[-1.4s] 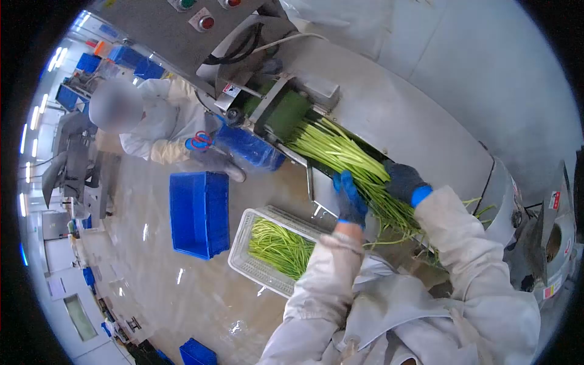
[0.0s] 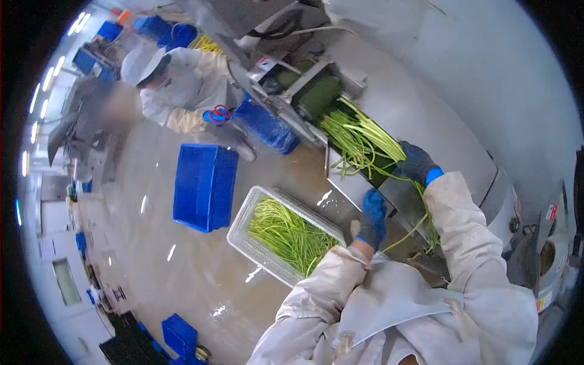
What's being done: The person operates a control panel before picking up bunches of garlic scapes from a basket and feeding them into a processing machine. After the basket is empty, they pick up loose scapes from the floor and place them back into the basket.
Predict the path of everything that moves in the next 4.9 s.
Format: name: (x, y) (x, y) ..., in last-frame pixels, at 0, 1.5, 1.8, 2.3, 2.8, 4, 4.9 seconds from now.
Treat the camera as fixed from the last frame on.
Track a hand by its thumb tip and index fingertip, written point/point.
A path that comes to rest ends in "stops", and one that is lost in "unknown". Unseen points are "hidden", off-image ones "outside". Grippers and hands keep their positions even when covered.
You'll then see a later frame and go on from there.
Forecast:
bunch of garlic scapes: (376, 146) (390, 159) (385, 168) (383, 168) (369, 150) hidden hidden
single garlic scape: hidden hidden hidden hidden hidden (317, 269) (264, 229)
left hand: (378, 199)/(376, 189) (432, 203)/(447, 200) (423, 208)/(435, 203) (406, 180)/(414, 179) (356, 183)/(367, 181) (315, 274)/(311, 274) (273, 229)/(273, 227)
right hand: (397, 165)/(398, 146) (386, 165)/(385, 156) (373, 174)/(378, 157) (416, 220)/(413, 195) (406, 188)/(406, 166) (384, 215)/(387, 212) (264, 211)/(267, 203)

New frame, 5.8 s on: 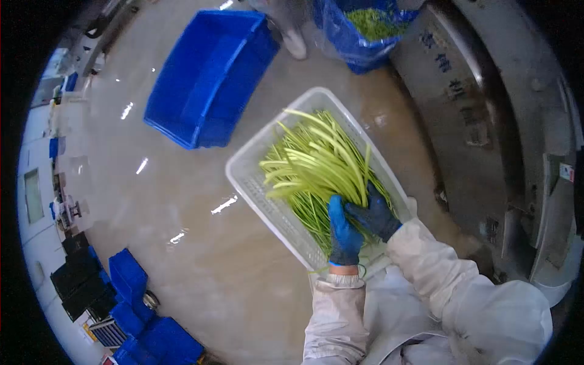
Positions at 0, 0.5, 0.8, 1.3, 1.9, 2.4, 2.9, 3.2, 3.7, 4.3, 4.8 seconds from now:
bunch of garlic scapes: (339, 181) (446, 233) (546, 302) hidden (572, 171) (569, 160) hidden (575, 161) (573, 146) hidden hidden
left hand: (337, 199)/(344, 183) (456, 219)/(416, 168) unknown
right hand: (345, 209)/(351, 181) (426, 257)/(411, 191) (519, 292)/(489, 252) unknown

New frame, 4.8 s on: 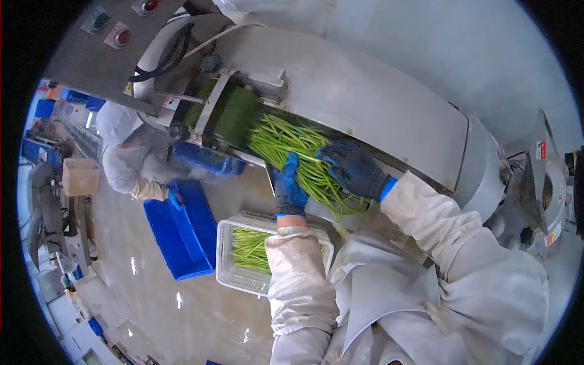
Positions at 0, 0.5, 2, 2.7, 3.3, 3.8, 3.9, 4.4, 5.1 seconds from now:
bunch of garlic scapes: (299, 160) (281, 155) (263, 157) hidden hidden hidden hidden hidden hidden
bunch of garlic scapes: hidden hidden hidden hidden hidden (264, 244) (266, 246) (269, 250) (261, 262)
left hand: (290, 156)/(288, 144) (274, 164)/(277, 148) (304, 187)/(299, 174) (300, 296)/(294, 294) (271, 278)/(270, 276) (267, 265)/(263, 267) (265, 264)/(261, 266) (263, 256)/(266, 256) (260, 266)/(263, 259)
right hand: (330, 172)/(321, 150) (295, 158)/(292, 147) (296, 175)/(288, 152) (299, 264)/(296, 256) (277, 241)/(271, 225) (274, 244)/(272, 233) (272, 243)/(271, 233) (271, 248)/(272, 239) (268, 267)/(267, 258)

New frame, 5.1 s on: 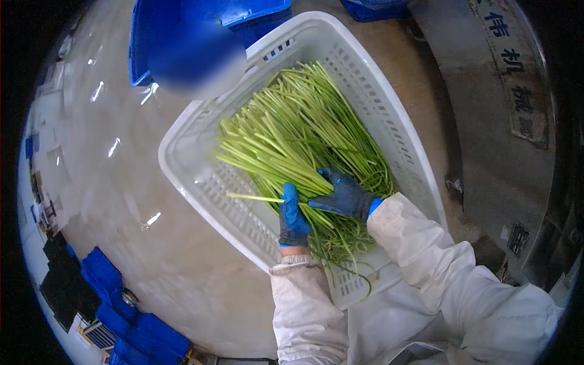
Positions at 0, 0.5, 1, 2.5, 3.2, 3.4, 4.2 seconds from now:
bunch of garlic scapes: (297, 178) (298, 277) hidden hidden hidden hidden hidden
left hand: (288, 184)/(300, 173) (302, 268)/(311, 233) unknown
right hand: (312, 203)/(314, 178) (338, 305)/(329, 256) unknown

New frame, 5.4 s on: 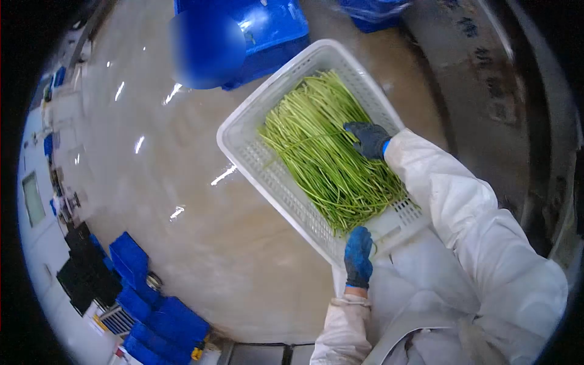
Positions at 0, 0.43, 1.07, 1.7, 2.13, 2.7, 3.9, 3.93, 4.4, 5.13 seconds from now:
single garlic scape: hidden hidden hidden hidden (315, 166) (330, 182) (366, 163) (367, 155) hidden hidden
short garlic scape piece: hidden hidden hidden hidden hidden (299, 161) (233, 251) (234, 250) (256, 240) (256, 240)
bunch of garlic scapes: hidden hidden hidden hidden hidden hidden hidden hidden (331, 155) (303, 201)
left hand: (356, 239)/(359, 229) (324, 208)/(327, 201) (303, 171)/(295, 171) (312, 146)/(302, 145) (308, 158)/(310, 161) (276, 150)/(283, 152) (211, 262)/(216, 257) (217, 259)/(221, 253) (319, 163)/(310, 161) (334, 220)/(331, 205)
right hand: (356, 145)/(344, 125) (356, 156)/(358, 154) (334, 153)/(345, 129) (339, 147)/(345, 138) (322, 170)/(323, 159) (341, 193)/(340, 201) (366, 168)/(364, 173) (364, 161)/(363, 166) (339, 134)/(347, 123) (333, 219)/(331, 187)

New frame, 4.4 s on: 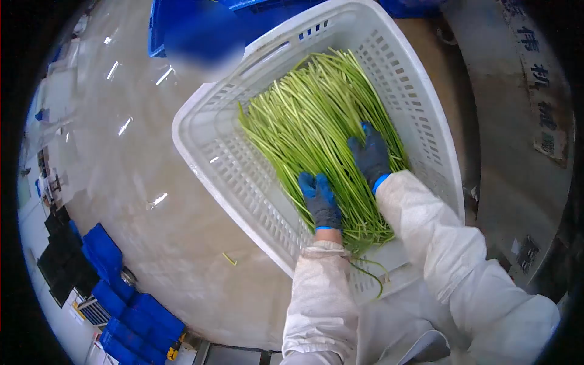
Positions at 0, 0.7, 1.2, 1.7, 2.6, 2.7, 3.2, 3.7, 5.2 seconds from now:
bunch of garlic scapes: (336, 164) (298, 242) hidden hidden hidden hidden hidden hidden hidden
left hand: (320, 174)/(307, 169) (342, 274)/(338, 249) unknown
right hand: (352, 137)/(364, 123) (346, 282)/(350, 235) unknown

